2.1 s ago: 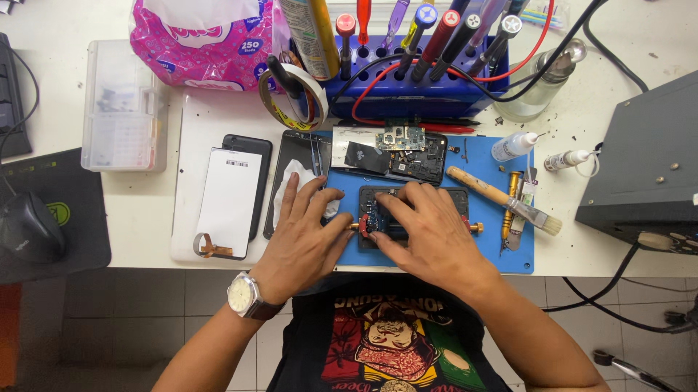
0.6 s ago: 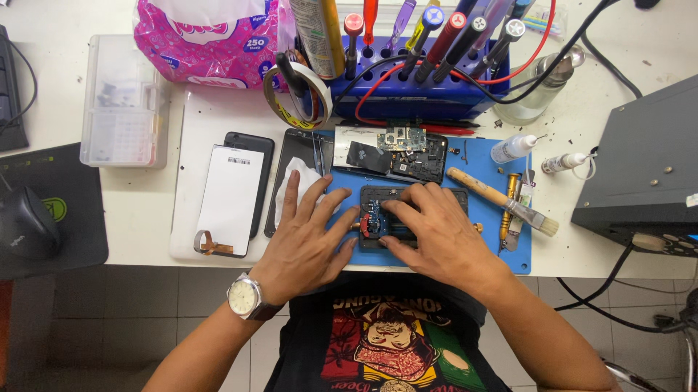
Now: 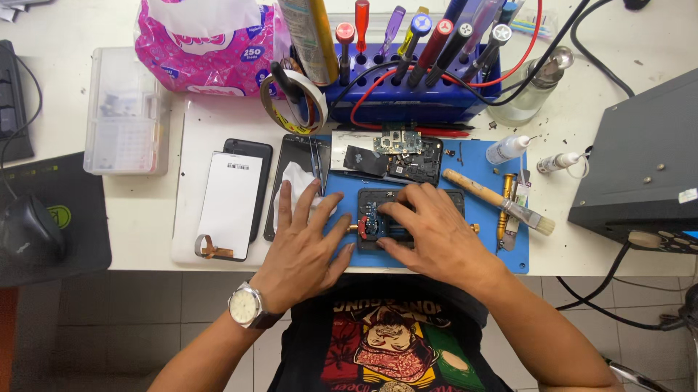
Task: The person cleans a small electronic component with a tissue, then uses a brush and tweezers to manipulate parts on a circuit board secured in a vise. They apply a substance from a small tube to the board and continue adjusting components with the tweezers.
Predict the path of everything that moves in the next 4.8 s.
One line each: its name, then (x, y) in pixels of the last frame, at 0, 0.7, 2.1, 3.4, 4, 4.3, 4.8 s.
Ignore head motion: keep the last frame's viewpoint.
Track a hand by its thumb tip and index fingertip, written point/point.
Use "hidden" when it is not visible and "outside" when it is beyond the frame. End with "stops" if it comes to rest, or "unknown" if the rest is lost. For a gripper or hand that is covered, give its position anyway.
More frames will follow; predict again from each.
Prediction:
right hand: (382, 240)/(384, 213) (385, 240)/(388, 218) (386, 234)/(386, 228) stops

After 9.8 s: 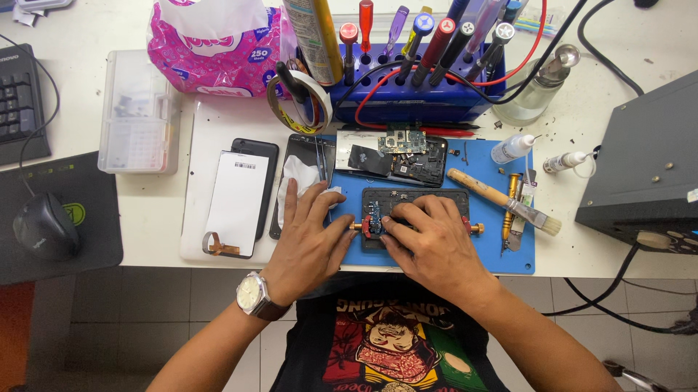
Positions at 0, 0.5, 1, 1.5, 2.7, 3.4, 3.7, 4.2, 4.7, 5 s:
right hand: (384, 236)/(386, 227) (387, 235)/(387, 228) (383, 238)/(384, 222) (377, 230)/(377, 204) (373, 232)/(378, 204) (372, 231)/(377, 203) (374, 231)/(376, 202) (373, 230)/(380, 202) stops

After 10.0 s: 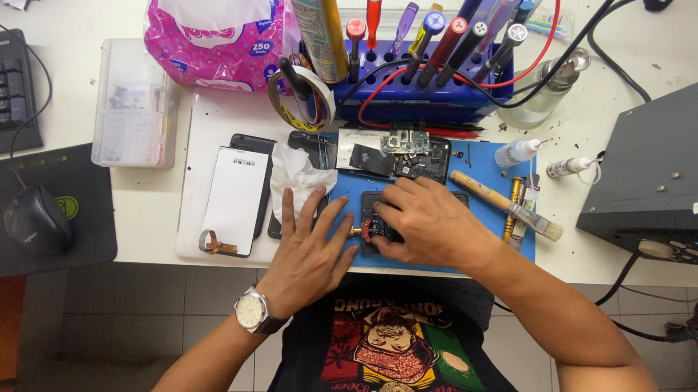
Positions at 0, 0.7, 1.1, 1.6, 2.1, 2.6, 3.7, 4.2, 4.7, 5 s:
metal tweezers: (324, 155) (324, 155) (324, 155) (324, 155) (324, 155) (324, 155) (324, 155) (324, 155) (319, 167) (323, 174)
crumpled white tissue: (298, 174) (298, 174) (298, 174) (298, 174) (298, 174) (298, 174) (298, 174) (304, 171) (289, 180) (284, 180)
left hand: (358, 244)/(353, 216) (355, 245)/(352, 220) (357, 246)/(351, 221) (357, 245)/(353, 220) (356, 246)/(353, 221) (355, 244)/(352, 219) (357, 245)/(371, 213) (346, 233)/(339, 205) (318, 217)/(302, 195) (304, 215)/(294, 197)
right hand: (375, 240)/(383, 213) (374, 241)/(376, 211) (377, 245)/(379, 213) (376, 237)/(382, 229) (373, 236)/(382, 235) (373, 234)/(379, 229) (414, 226)/(413, 221) (455, 203)/(451, 193) (341, 186)/(326, 198) (340, 185)/(322, 201)

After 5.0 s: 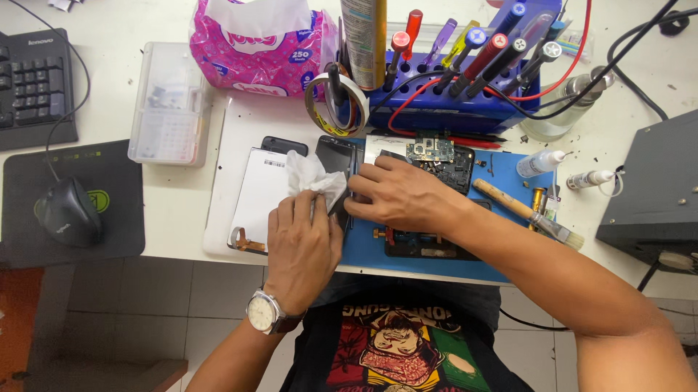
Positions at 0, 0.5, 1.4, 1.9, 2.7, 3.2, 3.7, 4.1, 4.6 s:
metal tweezers: (351, 177) (470, 214) (444, 244) (441, 235) (434, 241) (437, 236) (440, 235) (436, 236) (436, 229)
crumpled white tissue: (314, 181) (327, 193) stops
left hand: (331, 216)/(321, 198) (403, 257)/(399, 221) (392, 227)/(393, 229) (388, 237)/(388, 223) (388, 241)/(393, 232) (382, 239)/(389, 223) (398, 238)/(404, 212) (385, 231)/(388, 208) (380, 233)/(382, 212)
right hand: (367, 189)/(349, 204) (478, 215)/(483, 212) (458, 246)/(447, 234) (447, 241)/(446, 235) (432, 248)/(428, 241) (439, 244)/(434, 232) (444, 239)/(440, 235) stops

